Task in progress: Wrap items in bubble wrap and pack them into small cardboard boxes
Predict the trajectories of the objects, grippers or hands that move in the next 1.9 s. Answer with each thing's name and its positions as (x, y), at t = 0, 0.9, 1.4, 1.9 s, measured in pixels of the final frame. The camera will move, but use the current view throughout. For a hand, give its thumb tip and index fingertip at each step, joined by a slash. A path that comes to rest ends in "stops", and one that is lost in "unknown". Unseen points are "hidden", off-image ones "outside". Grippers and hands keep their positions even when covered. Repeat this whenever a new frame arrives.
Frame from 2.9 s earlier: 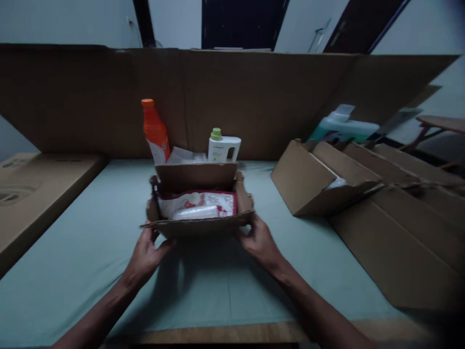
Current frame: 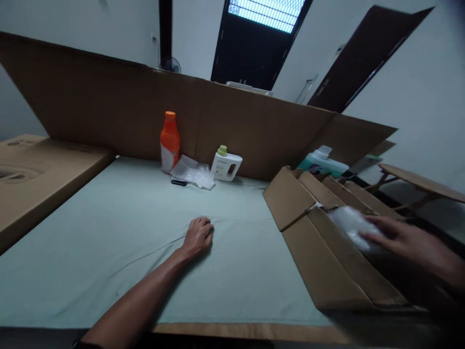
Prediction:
bubble wrap piece: (352, 228) (221, 234) (219, 230) (217, 235)
left hand: (211, 233)/(216, 230) (219, 224)/(215, 227) (219, 223)/(215, 227) (219, 227)/(215, 232)
right hand: (368, 225)/(367, 216) (321, 187)/(315, 186) (317, 205)/(317, 203) (329, 199)/(331, 203)

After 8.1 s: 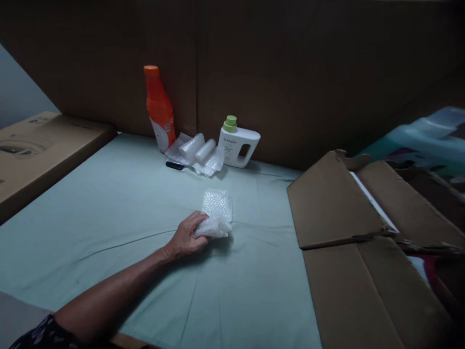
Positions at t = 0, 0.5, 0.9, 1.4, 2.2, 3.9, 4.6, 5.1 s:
black smartphone: (174, 166) (174, 166) (174, 166) (174, 166) (174, 166) (172, 170) (162, 186) (160, 187)
bubble wrap piece: (213, 228) (184, 204) (175, 192) (166, 195) (171, 236) (161, 226) stops
bubble wrap piece: (217, 204) (217, 204) (217, 204) (232, 220) (201, 250) (212, 247) stops
long bubble wrap strip: hidden hidden hidden (185, 216) (185, 274) stops
wide curled bubble wrap piece: hidden (304, 138) (201, 139) stops
left hand: (204, 238)/(211, 224) (175, 203)/(181, 202) (158, 188)/(168, 187) (156, 190)/(159, 192) (157, 249)/(173, 216) (166, 169)/(163, 164) unknown

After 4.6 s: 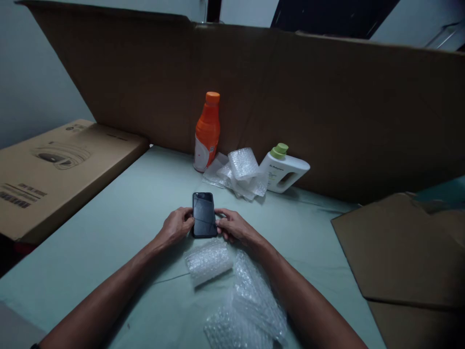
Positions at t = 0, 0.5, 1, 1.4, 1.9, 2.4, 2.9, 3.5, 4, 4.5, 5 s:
small open cardboard box with red-and-white pouch: (418, 330) (418, 330) (418, 330) (418, 330) (418, 330) (418, 330) (418, 330) (418, 330) (418, 330) (418, 330) outside
black smartphone: (204, 214) (203, 216) (202, 215) (208, 201) (215, 189) (216, 190) (220, 190) (215, 185) (210, 191) stops
bubble wrap piece: (209, 263) (209, 263) (209, 263) (209, 263) (209, 263) (209, 263) (209, 263) (209, 263) (209, 264) (213, 300) (203, 315)
bubble wrap piece: (258, 296) (258, 296) (258, 296) (258, 296) (258, 296) (258, 296) (258, 296) (258, 296) (252, 290) (245, 316) (245, 316)
wide curled bubble wrap piece: (243, 164) (243, 164) (243, 164) (243, 164) (254, 164) (252, 166) (251, 166) (253, 166) (236, 170) stops
crumpled bubble wrap sheet: (232, 180) (232, 180) (232, 180) (231, 175) (234, 171) (234, 171) (232, 171) (233, 170) (214, 180) stops
right hand: (215, 222)/(209, 211) (215, 224)/(211, 213) (216, 221)/(213, 215) (225, 196)/(217, 186) (233, 180)/(229, 177) (226, 183)/(228, 179) (228, 182)/(229, 180) (232, 185)/(226, 179) (270, 305)/(264, 270) outside outside

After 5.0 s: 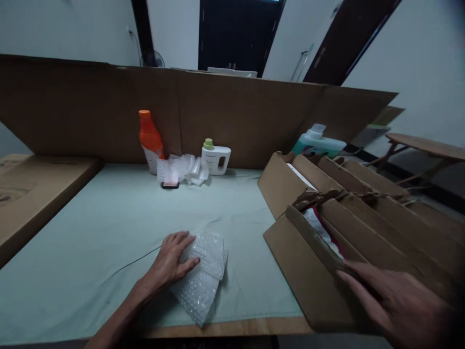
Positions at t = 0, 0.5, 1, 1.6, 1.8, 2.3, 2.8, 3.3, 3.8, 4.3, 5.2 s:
small open cardboard box with red-and-white pouch: (323, 264) (215, 203) (202, 186) stops
bubble wrap piece: (185, 252) (185, 252) (185, 252) (185, 252) (169, 260) (170, 252) (149, 237) (148, 241) (153, 242) (149, 255) (153, 264)
bubble wrap piece: (209, 254) (209, 254) (209, 254) (209, 254) (209, 254) (202, 246) (241, 226) (243, 226) (243, 226) (243, 226) (241, 222)
long bubble wrap strip: (196, 294) (196, 294) (196, 294) (196, 294) (196, 294) (196, 294) (196, 294) (215, 268) (246, 268) (232, 274) (232, 274)
left hand: (195, 256)/(194, 238) (179, 262)/(181, 253) (176, 231)/(169, 207) (173, 224)/(167, 206) (167, 243)/(164, 229) (160, 261)/(163, 253) (127, 242)/(150, 237) (143, 252)/(138, 243) (143, 240)/(144, 235) (138, 243)/(134, 240) (156, 248)/(160, 230)
right hand: (338, 273)/(333, 269) (234, 215)/(224, 216) (243, 227)/(247, 210) (229, 229)/(227, 214) (209, 261)/(204, 251) (212, 260)/(210, 251) (249, 247)/(246, 227) (219, 256)/(217, 260) (247, 261)/(261, 271) (248, 246)/(244, 241) (247, 230)/(246, 226)

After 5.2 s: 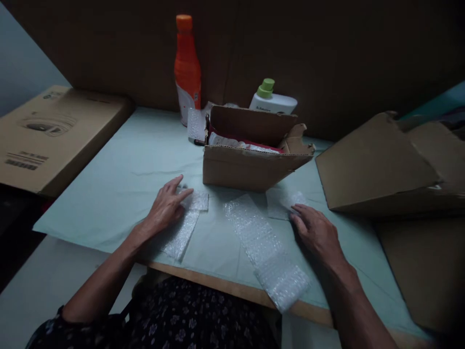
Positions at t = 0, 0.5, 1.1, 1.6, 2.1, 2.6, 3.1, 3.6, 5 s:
bubble wrap piece: (182, 221) (147, 221) (139, 256) (166, 242) (168, 230) (168, 231) (168, 213) (173, 210) (189, 224)
bubble wrap piece: (286, 204) (308, 258) (177, 204) (179, 175) (179, 175) (179, 175) (179, 175) (179, 175) (190, 205)
left hand: (186, 207)/(191, 192) (139, 205)/(135, 203) (126, 213)/(136, 219) (158, 193)/(172, 203) (163, 209)/(163, 190) (163, 212)/(168, 198) (146, 206)/(151, 195) (164, 241)/(172, 228) (179, 224)/(183, 213)
right hand: (293, 214)/(289, 209) (335, 253)/(314, 247) (179, 178)/(177, 172) (180, 204)/(179, 189) (186, 190)/(189, 182) (177, 268)/(159, 255) (176, 227)/(178, 235) (176, 241)/(171, 229) (191, 240)/(189, 230)

